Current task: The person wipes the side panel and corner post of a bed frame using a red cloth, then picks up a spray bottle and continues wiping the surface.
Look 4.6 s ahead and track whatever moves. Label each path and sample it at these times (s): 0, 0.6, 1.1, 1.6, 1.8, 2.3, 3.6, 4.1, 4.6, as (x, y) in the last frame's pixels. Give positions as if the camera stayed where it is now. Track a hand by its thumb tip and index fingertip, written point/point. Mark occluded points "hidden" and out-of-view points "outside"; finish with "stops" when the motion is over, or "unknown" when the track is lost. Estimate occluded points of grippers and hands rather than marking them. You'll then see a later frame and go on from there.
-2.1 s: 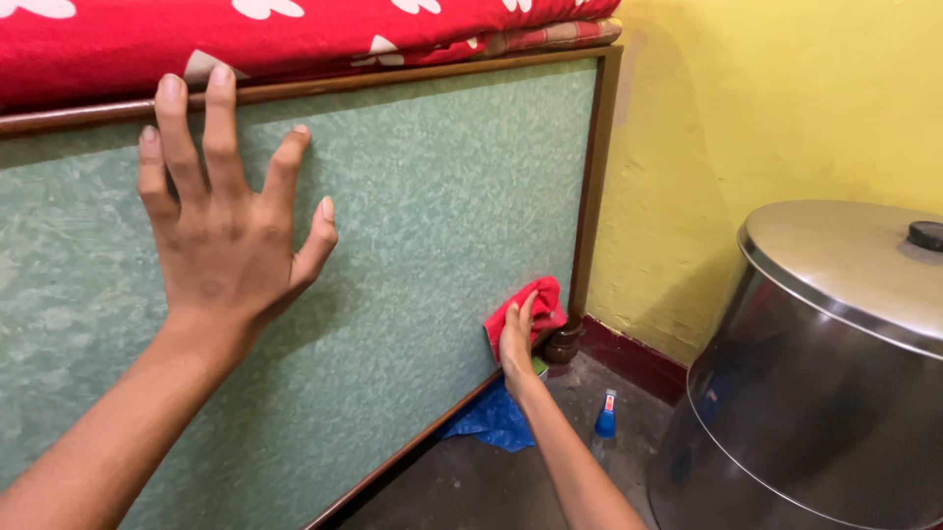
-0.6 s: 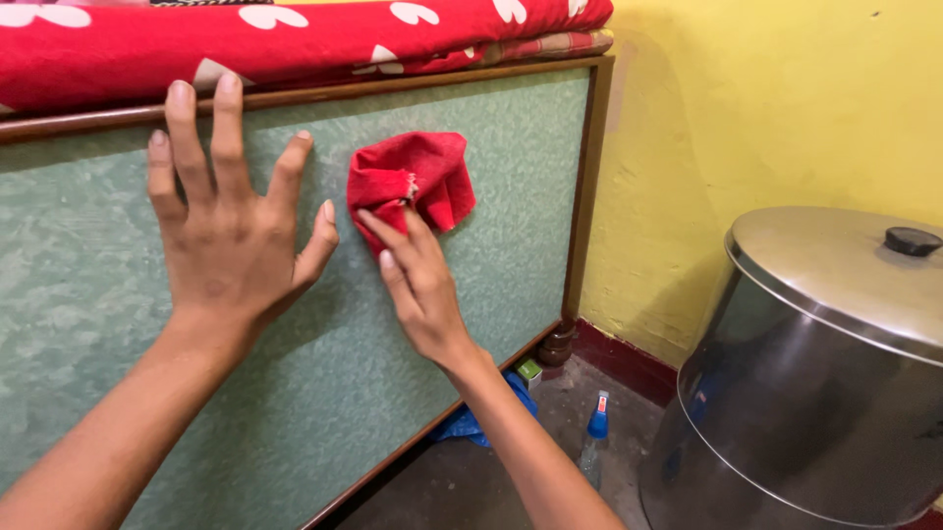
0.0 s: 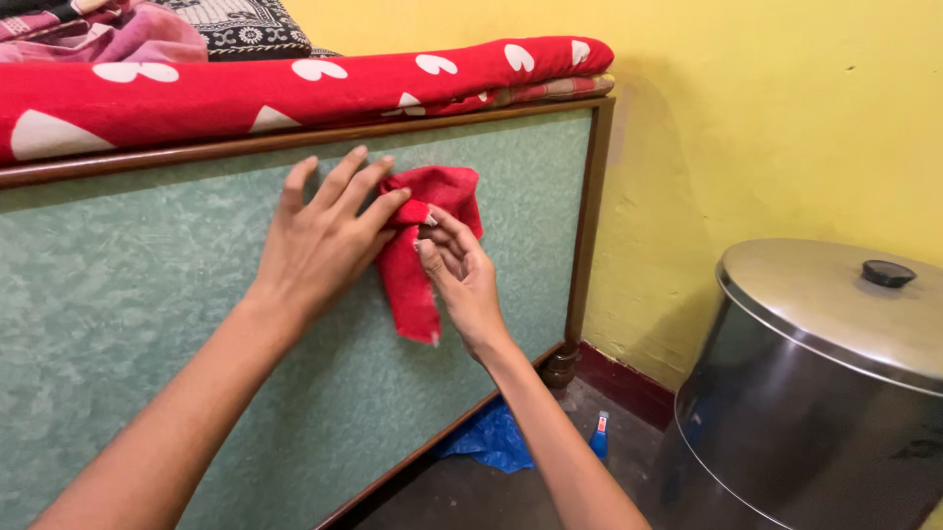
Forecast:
red cloth: (424, 236) (415, 278) (411, 283) (421, 268) (420, 264) (425, 256) (498, 268) (394, 234) (473, 218)
left hand: (389, 229)/(399, 185) (382, 258)/(389, 241) (394, 234)/(389, 230) (389, 217)/(385, 220) (394, 219)/(383, 219) (390, 202)/(387, 206) (341, 261)/(350, 187) (347, 267)/(345, 183) (352, 265)/(342, 180)
right hand: (424, 245)/(429, 210) (403, 272)/(418, 229) (410, 269)/(423, 253) (412, 275)/(443, 264) (441, 280)/(450, 281) (448, 263)/(466, 256) (471, 276)/(503, 244) (359, 289)/(363, 238) (432, 246)/(458, 201)

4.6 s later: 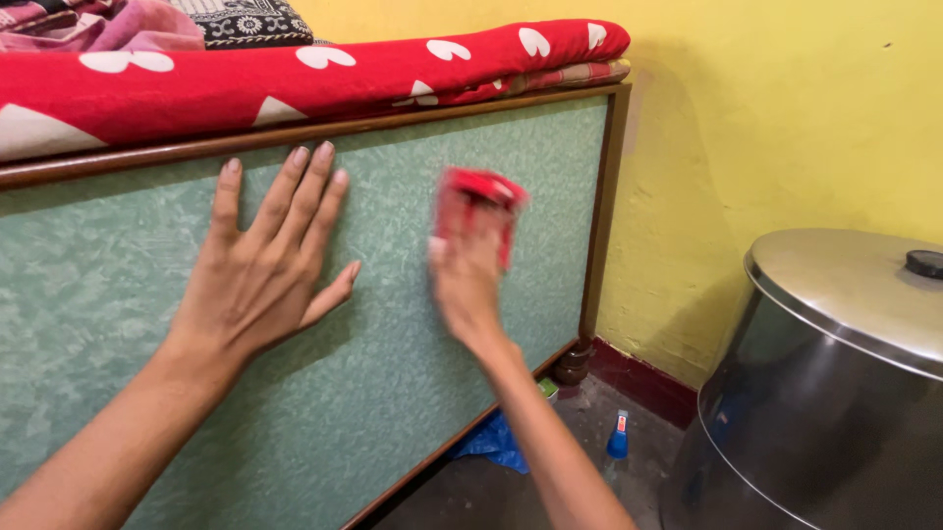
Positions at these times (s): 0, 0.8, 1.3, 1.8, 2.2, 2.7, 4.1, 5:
red cloth: (477, 211) (472, 213) (520, 276) (377, 231) (499, 279) (460, 242) (387, 221) (438, 193)
left hand: (352, 263)/(340, 172) (342, 261)/(316, 170) (336, 258)/(334, 173) (337, 260)/(330, 181) (338, 261)/(326, 190) (344, 272)/(336, 195) (339, 264)/(318, 200) (379, 284)/(387, 201)
right hand: (435, 241)/(461, 193) (437, 239)/(456, 190) (502, 269)/(530, 241) (362, 301)/(349, 252) (478, 282)/(509, 248) (431, 279)/(449, 226) (359, 278)/(355, 218) (409, 221)/(419, 167)

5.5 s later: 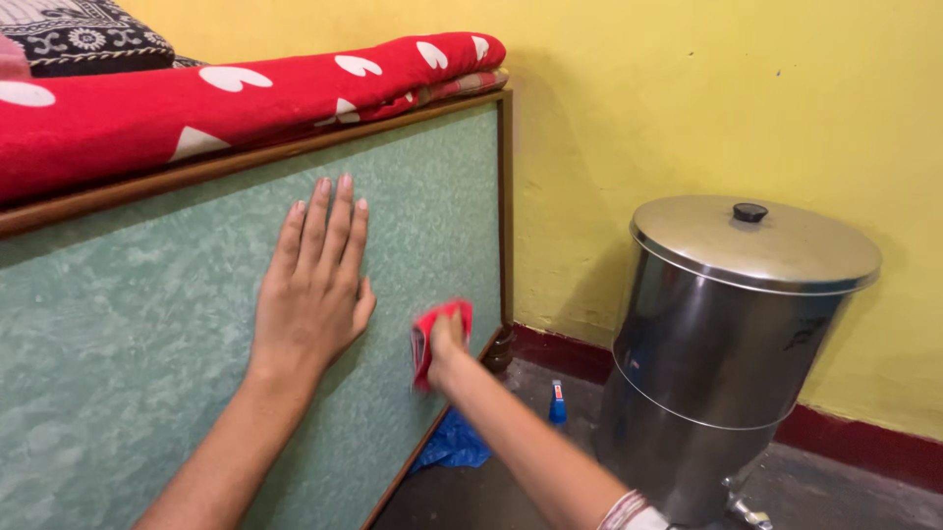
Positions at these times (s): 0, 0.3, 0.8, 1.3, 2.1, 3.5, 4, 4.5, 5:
red cloth: (441, 339) (422, 184) (430, 379) (444, 254) (466, 243) (439, 187) (453, 322) (477, 215) (499, 170)
left hand: (359, 279)/(353, 197) (368, 276)/(369, 197) (382, 282)/(389, 209) (385, 292)/(392, 216) (387, 300)/(391, 220) (384, 293)/(383, 213) (377, 292)/(376, 213) (351, 263)/(342, 204) (450, 159)/(455, 86)
right hand: (439, 315)/(452, 302) (400, 187)/(424, 153) (419, 363)/(440, 358) (426, 257)/(449, 234) (450, 234)/(473, 219) (419, 181)/(440, 151) (446, 327)/(459, 292) (478, 208)/(491, 187) (503, 163)/(511, 144)

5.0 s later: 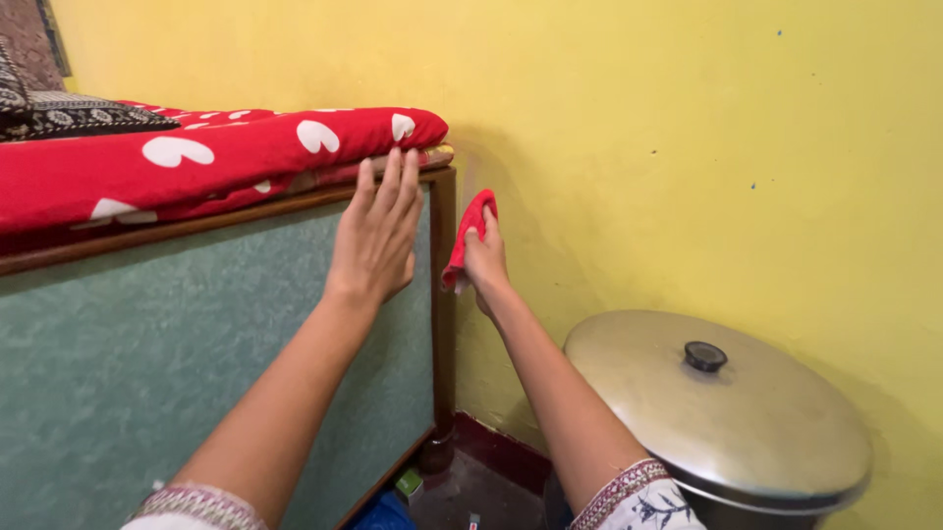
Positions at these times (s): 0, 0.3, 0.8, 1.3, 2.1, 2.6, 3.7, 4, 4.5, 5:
red cloth: (470, 236) (470, 210) (473, 279) (453, 279) (444, 297) (447, 362) (427, 289) (433, 313) (436, 302) (439, 387)
left hand: (399, 241)/(403, 173) (428, 216)/(427, 160) (443, 246)/(435, 200) (433, 243)/(416, 208) (417, 278)/(411, 231) (417, 287)/(412, 243) (400, 283)/(392, 250) (399, 286)/(392, 247) (405, 280)/(399, 246) (398, 282)/(392, 249)
right hand: (472, 231)/(485, 209) (478, 190)/(491, 177) (489, 270)/(480, 267) (460, 262)/(465, 243) (454, 284)/(461, 274) (460, 343)/(442, 352) (429, 278)/(442, 261) (438, 315)/(448, 297) (437, 295)/(454, 279) (454, 374)/(440, 377)

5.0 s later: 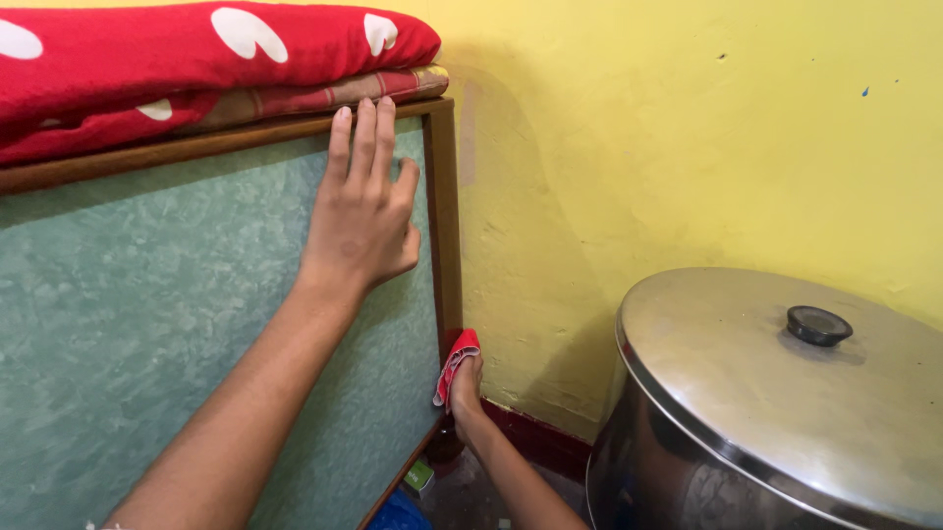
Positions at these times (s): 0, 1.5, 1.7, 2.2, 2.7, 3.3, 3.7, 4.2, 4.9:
red cloth: (457, 364) (453, 343) (457, 332) (454, 346) (451, 247) (450, 248) (457, 341) (447, 230) (458, 256)
left hand: (399, 218)/(392, 169) (410, 218)/(396, 179) (414, 220)/(399, 182) (416, 220)/(397, 189) (422, 213)/(398, 183) (430, 214)/(403, 185) (422, 213)/(401, 186) (426, 221)/(397, 190) (421, 228)/(398, 199)
right hand: (475, 348)/(458, 352) (462, 320)/(471, 310) (462, 311)/(472, 298) (456, 335)/(470, 315) (443, 251)/(464, 226) (440, 249)/(464, 225) (462, 334)/(477, 322) (447, 231)/(461, 210) (449, 256)/(467, 232)

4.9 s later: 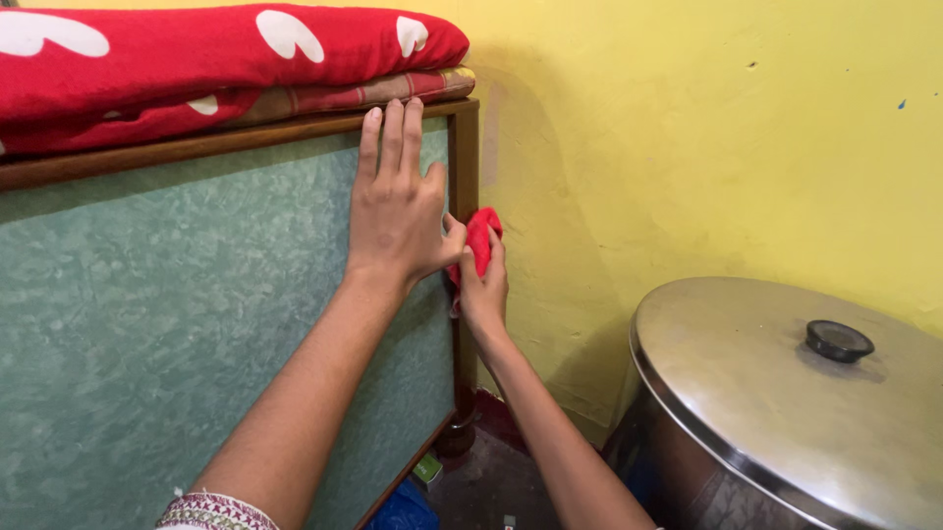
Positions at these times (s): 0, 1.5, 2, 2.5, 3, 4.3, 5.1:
red cloth: (477, 247) (523, 437) (518, 454) (524, 453) (508, 412) outside outside
clear spray bottle with blue nozzle: hidden (489, 524) (489, 524) (490, 528) (475, 461) (589, 70) outside
left hand: (444, 219)/(421, 189) (441, 515)/(447, 452) outside/(482, 478) (508, 526)/(487, 486) (483, 428)/(477, 399) outside outside
right hand: (468, 248)/(488, 224) (529, 455)/(529, 421) (525, 464)/(523, 433) (528, 469)/(530, 434) (512, 409)/(519, 379) outside outside

